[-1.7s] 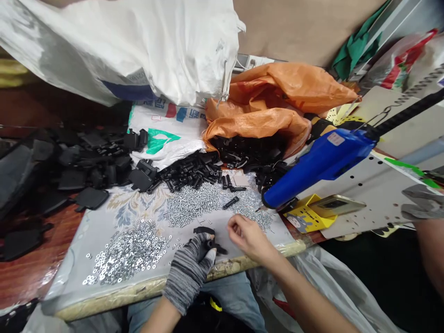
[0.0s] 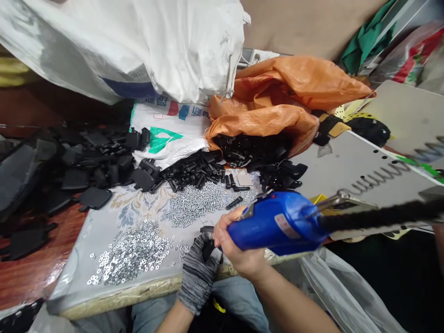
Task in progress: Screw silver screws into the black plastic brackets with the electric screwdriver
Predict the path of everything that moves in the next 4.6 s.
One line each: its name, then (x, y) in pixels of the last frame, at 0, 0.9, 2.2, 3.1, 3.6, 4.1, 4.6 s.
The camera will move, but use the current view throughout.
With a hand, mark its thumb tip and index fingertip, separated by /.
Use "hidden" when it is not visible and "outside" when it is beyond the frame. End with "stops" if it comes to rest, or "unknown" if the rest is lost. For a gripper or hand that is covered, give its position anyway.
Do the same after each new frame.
blue electric screwdriver: (276, 225) (319, 158) stops
black plastic bracket: (209, 241) (202, 233) hidden (173, 260) (175, 261) (127, 267) (153, 269)
black plastic clamp piece: hidden hidden (220, 288) (195, 251) (195, 245) (151, 248) (161, 240)
right hand: (216, 230)/(216, 223) (209, 155)/(211, 158) (201, 245)/(187, 238) (205, 222)/(202, 224) (182, 257)/(169, 237) (185, 239)/(180, 236) (171, 250)/(163, 249)

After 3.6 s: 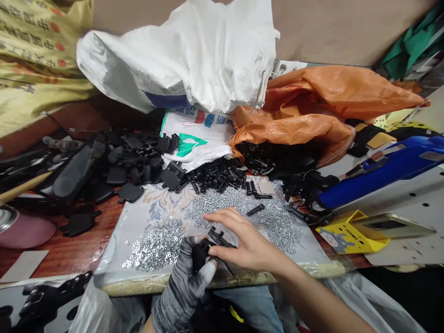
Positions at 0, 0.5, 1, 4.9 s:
black plastic bracket: (201, 253) (162, 250) (182, 257) hidden
black plastic clamp piece: (221, 241) (181, 238) (190, 232) hidden
left hand: (212, 259)/(207, 240) (174, 250)/(168, 240) (184, 258)/(184, 243) unknown
right hand: (211, 249)/(199, 229) (210, 235)/(205, 232) (200, 241)/(194, 239) (104, 263)/(116, 265)

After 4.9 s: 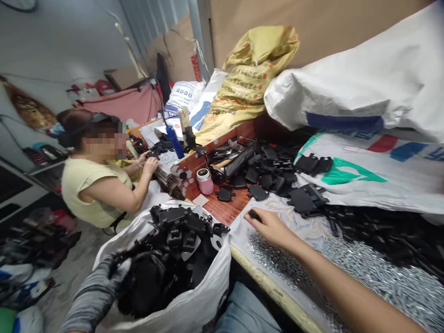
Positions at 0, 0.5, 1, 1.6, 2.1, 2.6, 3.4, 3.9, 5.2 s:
black plastic bracket: (225, 194) (225, 194) (225, 194) (225, 194) (225, 194) (257, 215) (362, 281) (356, 294) (395, 332)
white sack of black plastic parts: hidden (159, 264) (146, 266) (126, 271) (326, 260) (326, 260) (326, 260) (326, 260) hidden
small black plastic peg: (254, 215) (217, 216) (186, 237) (197, 258) (210, 280) (370, 290) outside outside outside
right hand: (248, 218)/(250, 225) (214, 222)/(213, 226) (183, 232)/(172, 221) (158, 268)/(147, 256) (205, 296)/(199, 272) (382, 308)/(369, 284) outside outside unknown

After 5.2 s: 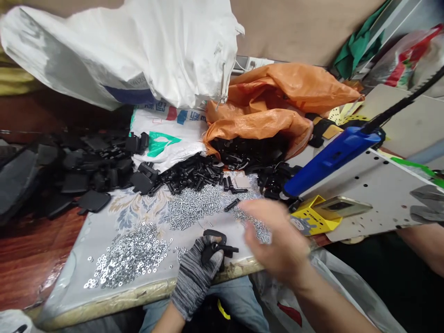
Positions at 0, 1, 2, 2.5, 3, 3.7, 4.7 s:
blue electric screwdriver: (332, 160) (265, 211) (267, 208) (265, 213) (310, 159) stops
black plastic bracket: (214, 244) (209, 243) (210, 244) hidden hidden (201, 235) hidden
black plastic clamp piece: hidden hidden hidden hidden (220, 199) (233, 229) (219, 286)
right hand: (253, 224)/(250, 209) (218, 223)/(228, 209) (214, 226)/(220, 217) (219, 223)/(222, 218) (226, 176)/(225, 165) (224, 211)/(215, 208) (203, 252)/(193, 234)

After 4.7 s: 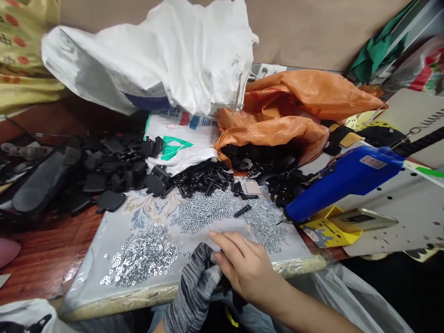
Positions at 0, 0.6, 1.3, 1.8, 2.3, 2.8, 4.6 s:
blue electric screwdriver: (343, 182) (343, 182) (343, 182) (343, 182) (343, 182) (301, 172) (313, 184)
black plastic bracket: hidden (192, 252) (165, 253) (177, 260) (207, 256) (220, 251) hidden
black plastic clamp piece: (234, 291) (209, 247) (189, 242) (187, 237) (228, 258) (240, 255) hidden
right hand: (218, 256)/(208, 237) (219, 231)/(211, 231) (201, 246)/(193, 239) (204, 245)/(200, 244) (236, 241)/(233, 229) (270, 186)/(279, 172) (217, 199)/(212, 196)

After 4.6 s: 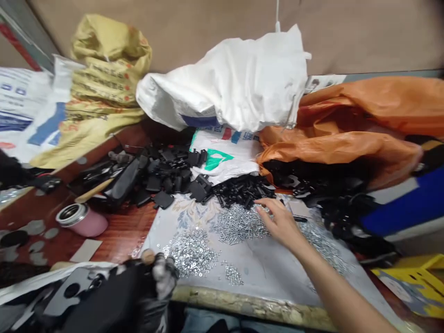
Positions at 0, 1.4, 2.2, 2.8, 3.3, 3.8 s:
blue electric screwdriver: (406, 205) (406, 205) (406, 205) (406, 205) (406, 205) (429, 208)
black plastic bracket: (163, 199) (235, 242) (255, 265) (255, 263) (250, 260) (259, 262)
small black plastic peg: hidden (246, 250) (272, 282) (272, 276) (274, 272) (275, 269)
right hand: (258, 210)/(252, 206) (250, 255)/(241, 236) (297, 256)/(289, 256) (274, 238)/(266, 237) (265, 262)/(254, 255) (369, 210)/(409, 204)

